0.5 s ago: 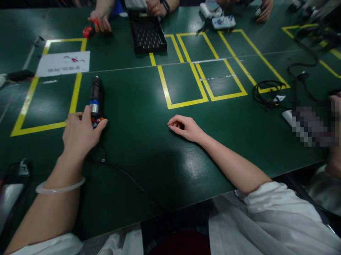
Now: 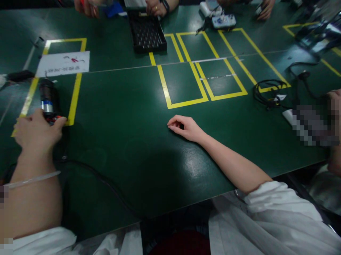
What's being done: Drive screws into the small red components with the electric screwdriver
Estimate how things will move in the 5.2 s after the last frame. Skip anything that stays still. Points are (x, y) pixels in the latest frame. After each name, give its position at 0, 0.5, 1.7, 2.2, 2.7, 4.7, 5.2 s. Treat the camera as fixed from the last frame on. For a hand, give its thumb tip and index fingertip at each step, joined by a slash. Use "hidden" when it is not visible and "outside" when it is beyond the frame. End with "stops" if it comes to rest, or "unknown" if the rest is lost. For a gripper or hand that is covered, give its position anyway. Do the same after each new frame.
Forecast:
black and blue electric screwdriver: (48, 103) (46, 102) (46, 101) (46, 101) (46, 101) (46, 101) (89, 101)
small red component: (59, 118) (56, 119) (97, 109) (167, 128) (172, 126) (168, 125) (167, 125)
left hand: (73, 119)/(52, 111) (68, 118)/(51, 115) (94, 105)/(95, 103) (168, 123)/(172, 116) (170, 129)/(168, 128) (80, 110)/(45, 103) unknown

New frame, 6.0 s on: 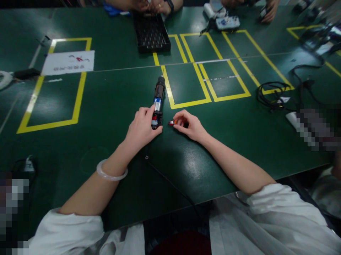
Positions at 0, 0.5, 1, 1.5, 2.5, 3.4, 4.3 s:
black and blue electric screwdriver: (158, 101) (169, 106) (169, 106) (167, 104) (54, 103) stops
small red component: (172, 123) (171, 126) (170, 125) (167, 123) (64, 118) hidden (172, 125)
left hand: (160, 127)/(155, 107) (167, 131)/(165, 111) (169, 131)/(164, 111) (167, 126)/(164, 109) (113, 121)/(103, 103) unknown

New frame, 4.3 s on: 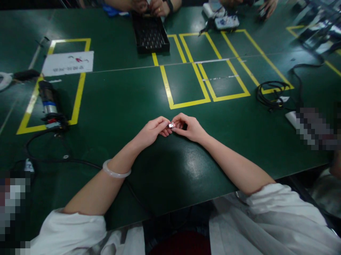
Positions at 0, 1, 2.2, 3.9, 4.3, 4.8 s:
black and blue electric screwdriver: (49, 103) (49, 103) (49, 103) (90, 95) (149, 101) (166, 108)
left hand: (170, 122)/(170, 127) (173, 129)/(169, 125) (173, 127)/(168, 123) (113, 116)/(96, 106) (153, 125)/(148, 106) (165, 133)/(164, 112)

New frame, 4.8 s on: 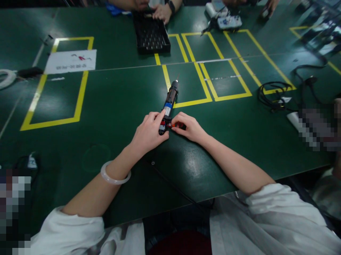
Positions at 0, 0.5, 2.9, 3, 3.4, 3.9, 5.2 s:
black and blue electric screwdriver: (168, 106) (169, 106) (63, 97) stops
small red component: (170, 125) (169, 125) (64, 110) (63, 104) (168, 124) (174, 125) (173, 122)
left hand: (166, 131)/(165, 111) (166, 131)/(165, 111) (126, 111)/(125, 96) (123, 108)/(124, 96) (168, 121)/(170, 111) (172, 120)/(172, 125) (174, 128)/(170, 121)

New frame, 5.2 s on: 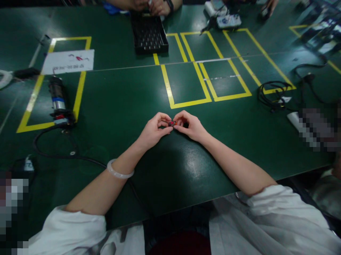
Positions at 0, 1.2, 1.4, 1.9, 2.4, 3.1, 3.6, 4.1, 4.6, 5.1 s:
black and blue electric screwdriver: (59, 100) (59, 100) (59, 100) (53, 101) (74, 101) (162, 108) (165, 107) (165, 105) (114, 102) (84, 102)
small red component: (172, 123) (172, 123) (171, 124) (171, 125) (170, 125) (169, 125) (167, 127) (166, 125) (115, 121) (91, 120)
left hand: (174, 129)/(169, 122) (173, 128)/(171, 124) (156, 119)/(156, 114) (83, 114)/(55, 110) (98, 118)/(80, 111) (168, 132)/(161, 111) (171, 131)/(163, 111) (166, 128)/(162, 110) (122, 121)/(111, 107) unknown
right hand: (174, 127)/(174, 123) (174, 127)/(173, 123) (174, 127)/(173, 123) (173, 128)/(173, 124) (173, 128)/(172, 124) (171, 129)/(171, 124) (172, 128)/(169, 129) stops

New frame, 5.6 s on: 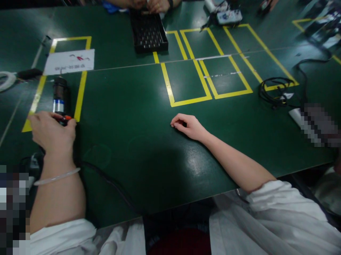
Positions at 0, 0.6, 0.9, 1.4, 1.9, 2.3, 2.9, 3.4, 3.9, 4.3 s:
black and blue electric screwdriver: (59, 101) (58, 102) (58, 102) (58, 102) (58, 102) (58, 102) (58, 102) (58, 101) (95, 98) (131, 96)
small red component: (68, 118) (141, 113) (173, 128) (171, 125) (171, 124) (172, 125) (170, 124) (169, 124) (169, 122) (168, 119)
left hand: (78, 119)/(62, 115) (140, 115)/(141, 109) (174, 129)/(172, 117) (167, 125)/(169, 122) (171, 128)/(169, 124) (172, 129)/(171, 125) (167, 123)/(166, 122) (81, 116)/(60, 113) unknown
right hand: (175, 125)/(172, 127) (174, 126)/(172, 125) (171, 132)/(170, 123) (171, 129)/(174, 124) (171, 129)/(173, 124) (173, 123)/(175, 124) (172, 128)/(174, 124) (172, 127)/(173, 123) (169, 124)/(172, 120) (169, 122)/(171, 118)

